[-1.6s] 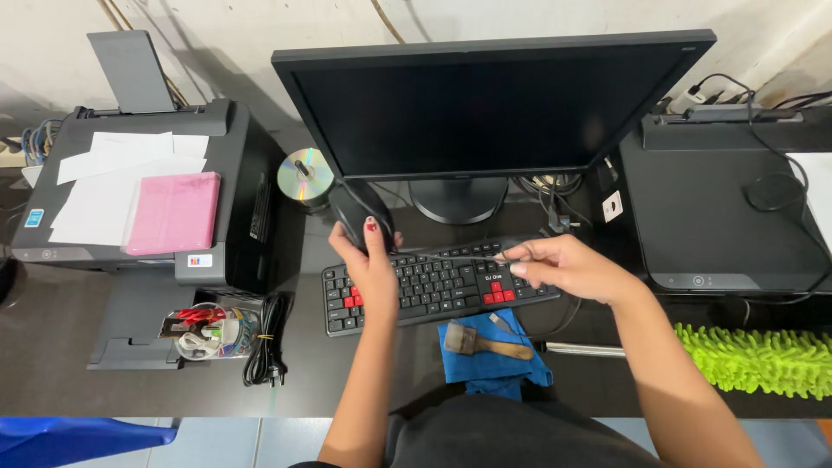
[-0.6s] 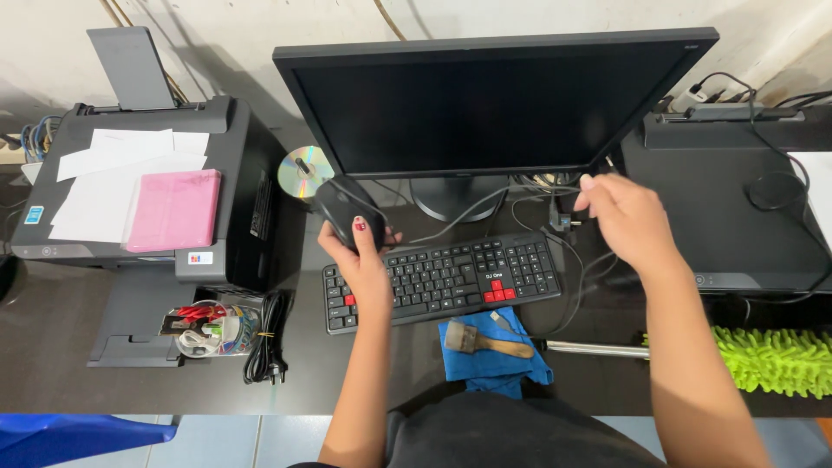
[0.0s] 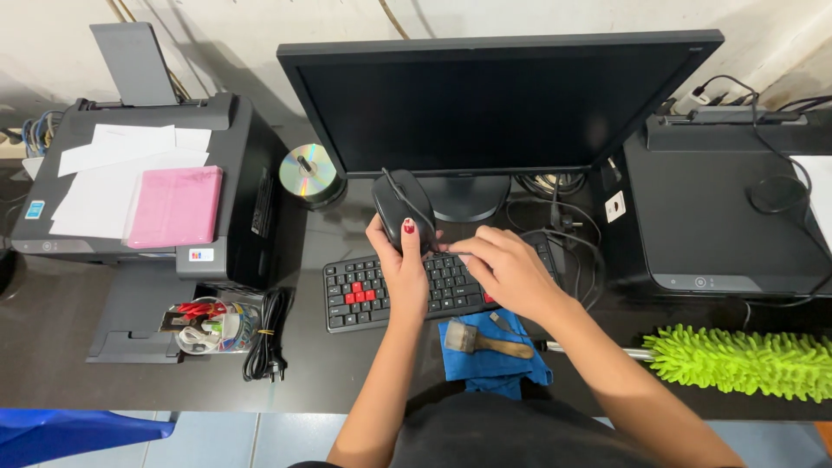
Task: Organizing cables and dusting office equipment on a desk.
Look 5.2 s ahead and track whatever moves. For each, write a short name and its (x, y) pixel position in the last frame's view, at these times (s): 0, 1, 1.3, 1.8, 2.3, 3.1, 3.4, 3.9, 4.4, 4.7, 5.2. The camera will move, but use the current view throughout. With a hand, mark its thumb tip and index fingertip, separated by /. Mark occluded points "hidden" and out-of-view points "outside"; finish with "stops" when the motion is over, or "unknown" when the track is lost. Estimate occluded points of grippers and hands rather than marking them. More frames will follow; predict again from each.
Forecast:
black wired mouse: (404, 208) (456, 237) (455, 230) (454, 238) (453, 237) (457, 239) (441, 235) (456, 237) (500, 281) (483, 253) (441, 209)
left hand: (409, 224)/(395, 209) (452, 240)/(454, 234) (447, 239)/(451, 229) (443, 237)/(455, 233) (446, 243)/(451, 230) (434, 236)/(451, 238) (425, 237)/(435, 233) (458, 244)/(444, 231) (479, 285)/(489, 265) (455, 253)/(474, 243) (434, 217)/(426, 206)
right hand: (466, 260)/(454, 245) (479, 252)/(477, 242) (463, 264)/(461, 256) (460, 261)/(454, 252) (460, 263)/(460, 255) (476, 242)/(476, 200) (457, 281)/(449, 271) (474, 291)/(478, 286) (538, 216)/(539, 214) (514, 215)/(508, 216) (457, 276)/(449, 266)

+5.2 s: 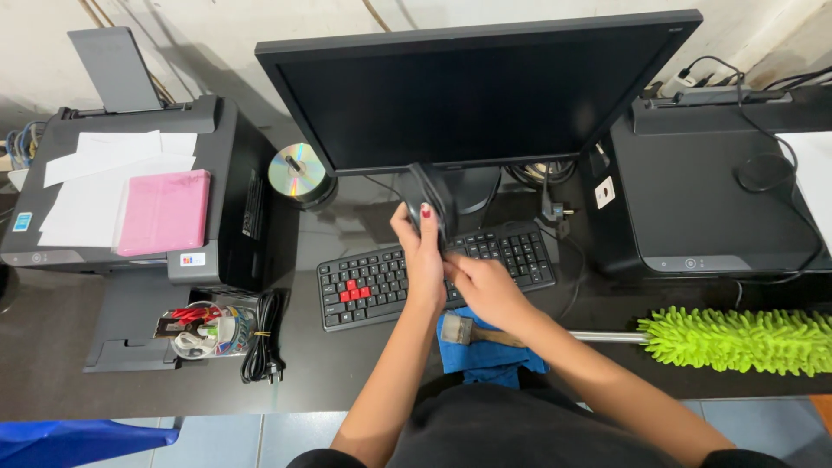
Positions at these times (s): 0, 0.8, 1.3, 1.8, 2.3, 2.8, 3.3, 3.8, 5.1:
black wired mouse: (430, 203) (446, 249) (454, 252) (420, 216) (460, 246) (456, 239) (416, 216) (417, 226) (459, 268)
left hand: (424, 211)/(416, 201) (440, 248)/(438, 238) (429, 253)/(443, 237) (411, 219)/(408, 209) (450, 241)/(456, 235) (423, 234)/(442, 226) (408, 226)/(403, 213) (423, 234)/(403, 221) (426, 253)/(469, 266)
right hand: (449, 269)/(441, 259) (477, 238)/(474, 227) (475, 204)/(463, 201) (438, 282)/(441, 277) (485, 241)/(491, 229) (490, 191)/(478, 181) (450, 262)/(446, 261) (464, 281)/(445, 266) (487, 222)/(477, 213)

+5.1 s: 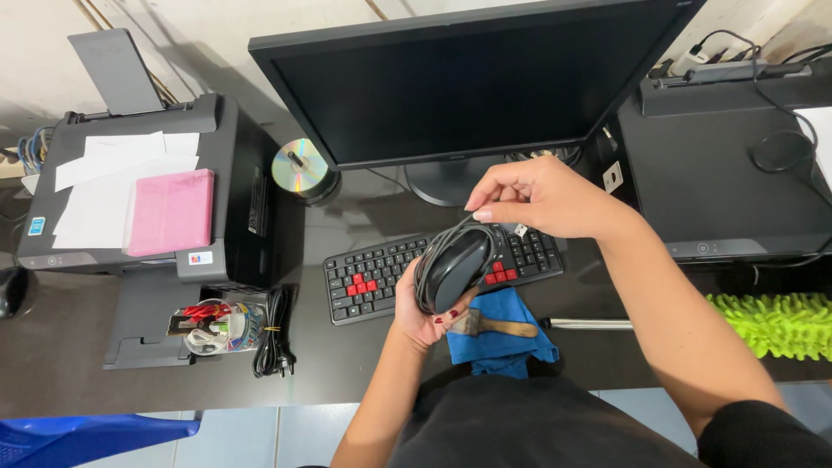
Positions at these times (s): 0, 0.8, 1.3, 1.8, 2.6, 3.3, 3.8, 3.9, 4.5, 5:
black wired mouse: (456, 265) (448, 256) (445, 265) (458, 269) (440, 271) (451, 272) (442, 279) (438, 281) (438, 285) (416, 299)
left hand: (424, 250)/(468, 262) (418, 243)/(444, 253) (415, 249)/(455, 264) (431, 270)/(460, 242) (403, 256)/(462, 255) (420, 261)/(464, 259) (409, 261)/(466, 263) (404, 264)/(461, 265) (430, 299)/(412, 248) (428, 347)/(362, 275)
right hand: (482, 218)/(472, 209) (477, 205)/(459, 193) (481, 215)/(471, 208) (493, 222)/(468, 210) (487, 230)/(460, 222) (489, 242)/(468, 226) (491, 254)/(475, 244) (492, 257)/(472, 245) (464, 241)/(453, 244) (428, 257)/(420, 258)

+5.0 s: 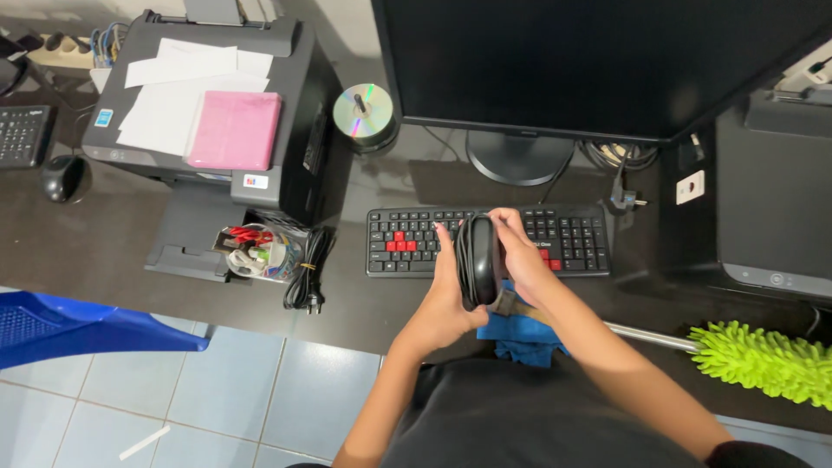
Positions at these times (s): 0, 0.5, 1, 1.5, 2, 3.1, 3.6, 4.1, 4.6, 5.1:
black wired mouse: (477, 260) (446, 259) (411, 245) (388, 237) (385, 235) (336, 256) (333, 260) (333, 270) (330, 264) (330, 264)
left hand: (483, 309)/(433, 224) (455, 311)/(397, 237) (412, 288)/(360, 237) (391, 271)/(346, 240) (383, 252)/(335, 227) (332, 276)/(295, 254) (331, 287)/(276, 276) (337, 306)/(280, 295) (420, 275)/(386, 242) (534, 290)/(533, 251)
right hand: (494, 221)/(486, 221) (451, 224)/(435, 218) (422, 205)/(405, 211) (383, 194)/(369, 200) (385, 204)/(371, 208) (332, 267)/(343, 257) (321, 268)/(345, 244) (331, 271)/(350, 250) (488, 230)/(483, 228) (665, 290)/(651, 283)

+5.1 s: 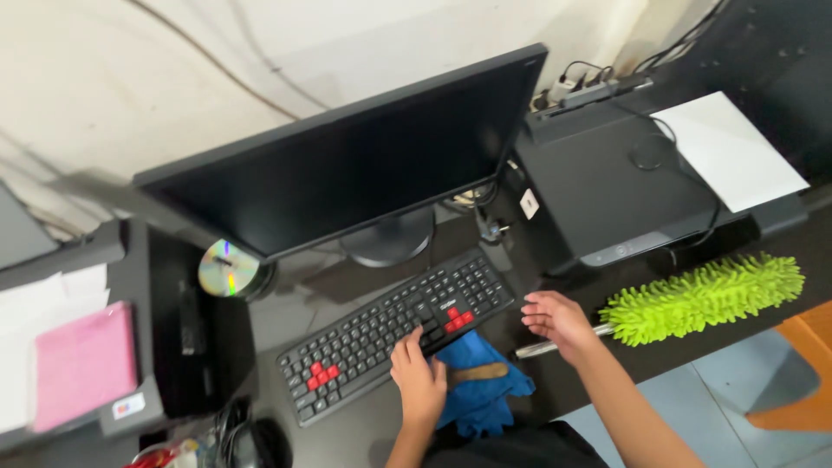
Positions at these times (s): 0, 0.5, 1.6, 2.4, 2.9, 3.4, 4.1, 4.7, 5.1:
coiled black cable with beige connectors: (469, 198) (469, 198) (469, 212) (473, 226) (479, 230) (464, 244) (465, 278) (465, 296) (448, 294)
black power cord with plug: (491, 233) (491, 233) (494, 207) (502, 223) (507, 231) (520, 261) (537, 181) (538, 83) (512, 127)
left hand: (438, 361)/(418, 327) (455, 322)/(449, 302) (448, 350)/(442, 329) (469, 323)/(466, 311) (491, 233)/(483, 229) (467, 227)/(465, 231) (473, 251)/(469, 251) (456, 273)/(454, 275) (445, 283)/(441, 281)
right hand: (539, 299)/(529, 298) (500, 235)/(496, 236) (489, 227)/(490, 203) (509, 262)/(500, 232) (510, 256)/(496, 236) (526, 240)/(515, 232) (561, 170)/(555, 160) (536, 80)/(533, 69) (527, 124)/(518, 119)

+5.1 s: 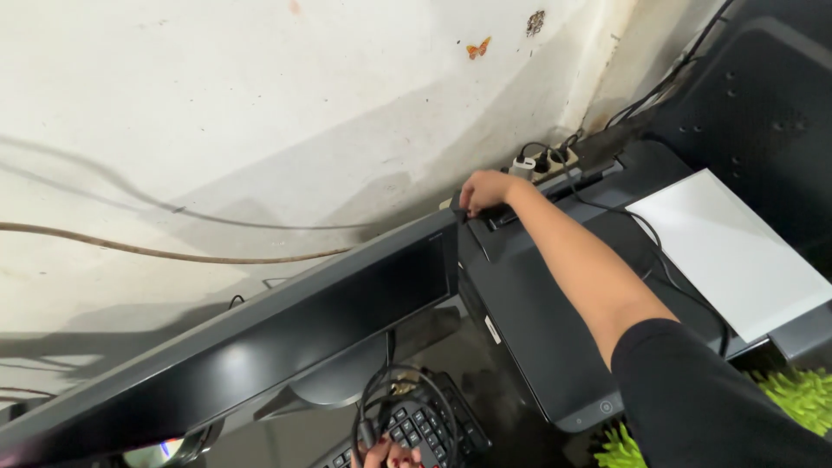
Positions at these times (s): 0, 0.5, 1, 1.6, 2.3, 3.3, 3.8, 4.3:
coiled black cable with beige connectors: (406, 416) (413, 419) (384, 454) outside outside outside outside outside
left hand: (389, 431)/(385, 426) (383, 441)/(378, 434) outside/(363, 463) outside outside outside outside/(421, 438) outside/(415, 466)
right hand: (474, 215)/(465, 208) (477, 216)/(471, 211) (464, 198)/(469, 186) outside/(423, 437) (458, 438)/(438, 413) outside/(418, 459) outside outside/(417, 452)

